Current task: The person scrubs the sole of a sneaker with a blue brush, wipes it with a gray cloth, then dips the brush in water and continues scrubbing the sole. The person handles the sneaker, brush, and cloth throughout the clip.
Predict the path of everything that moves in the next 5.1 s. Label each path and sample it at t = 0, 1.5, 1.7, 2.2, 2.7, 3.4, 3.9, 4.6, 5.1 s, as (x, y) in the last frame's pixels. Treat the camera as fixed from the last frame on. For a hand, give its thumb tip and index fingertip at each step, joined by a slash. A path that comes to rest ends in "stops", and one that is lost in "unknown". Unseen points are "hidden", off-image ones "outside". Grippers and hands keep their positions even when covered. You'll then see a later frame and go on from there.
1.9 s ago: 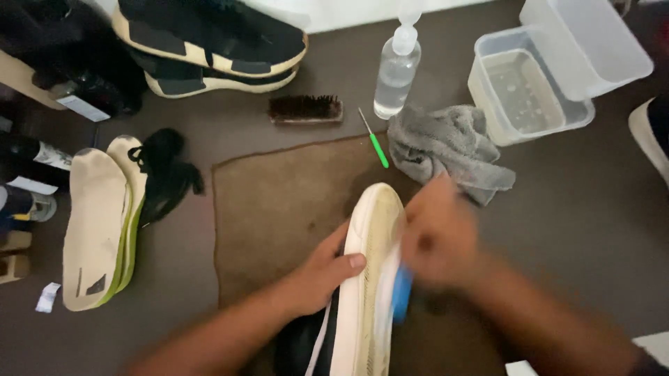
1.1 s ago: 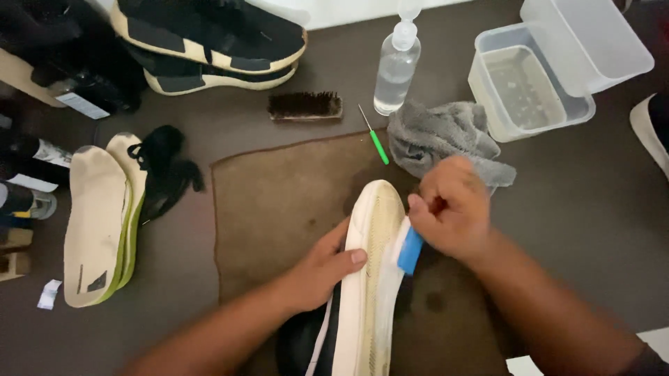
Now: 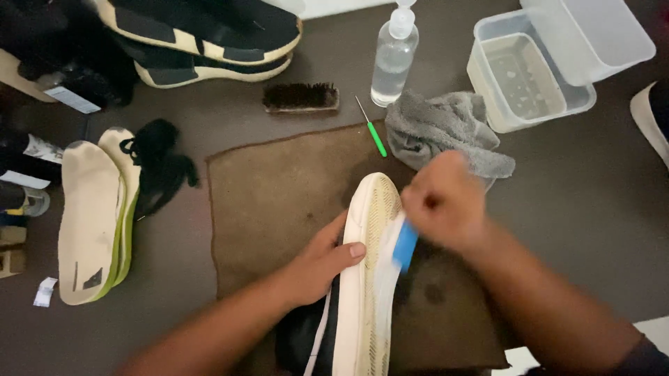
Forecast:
blue brush with white bristles: (403, 244) (400, 249) (400, 251) (386, 299) (378, 291) (395, 263) (381, 346) (397, 267) (390, 310)
left hand: (365, 247)/(370, 209) (370, 252)/(385, 217) (368, 251)/(380, 214) (370, 251)/(381, 209) (368, 252)/(380, 218) (365, 244)/(372, 208) stops
right hand: (406, 189)/(418, 209) (419, 183)/(422, 201) (417, 189)/(419, 202) (391, 237)/(403, 249) (386, 226)/(390, 242) (398, 207)/(404, 216) (376, 303)/(388, 304) (397, 212)/(416, 230) (391, 245)/(401, 251)

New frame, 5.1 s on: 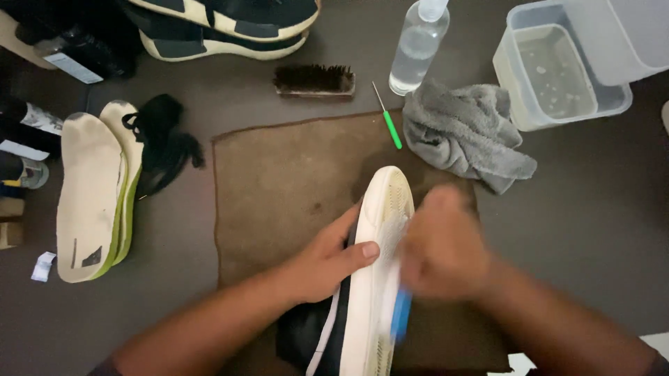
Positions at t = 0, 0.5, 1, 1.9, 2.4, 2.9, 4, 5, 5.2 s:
blue brush with white bristles: (399, 311) (385, 363) (393, 310) (390, 326) (421, 227) (414, 277) (403, 323) (428, 226) (410, 280)
left hand: (377, 246)/(386, 205) (374, 251)/(393, 202) (373, 247)/(386, 206) (372, 245)/(379, 199) (367, 245)/(385, 206) (365, 246)/(379, 205) (364, 251)/(382, 209) (362, 245)/(383, 211) (362, 244)/(381, 214)
right hand: (404, 244)/(414, 251) (372, 319)/(394, 320) (405, 248)/(408, 253) (399, 252)/(399, 269) (433, 175)/(452, 195) (417, 234)/(431, 248) (404, 271)/(413, 271) (440, 174)/(464, 194) (418, 215)/(423, 233)

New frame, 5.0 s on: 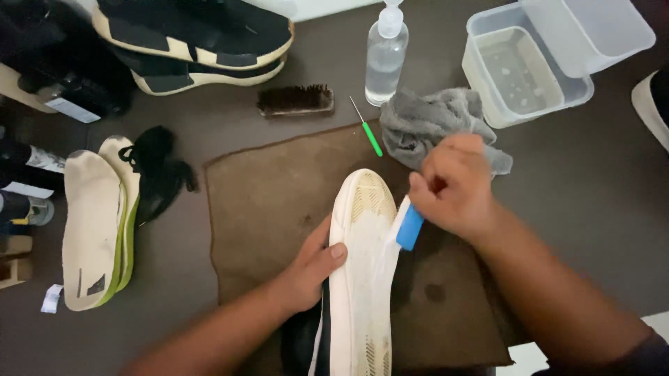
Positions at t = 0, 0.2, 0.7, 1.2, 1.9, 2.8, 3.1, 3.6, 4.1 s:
blue brush with white bristles: (408, 225) (394, 278) (373, 307) (400, 235) (387, 305) (392, 269) (392, 259) (375, 299) (377, 277)
left hand: (343, 248)/(365, 214) (344, 247)/(363, 218) (349, 246)/(370, 213) (345, 245)/(367, 209) (346, 246)/(368, 210) (349, 243)/(369, 216) (352, 243)/(372, 211) (355, 242)/(374, 212) (359, 243)/(375, 210)
right hand: (414, 174)/(437, 190) (396, 215)/(402, 231) (362, 243)/(384, 254) (407, 171)/(416, 194) (381, 245)/(387, 255) (396, 202)/(401, 221) (389, 195)/(402, 219) (366, 239)/(378, 247) (382, 203)/(385, 225)

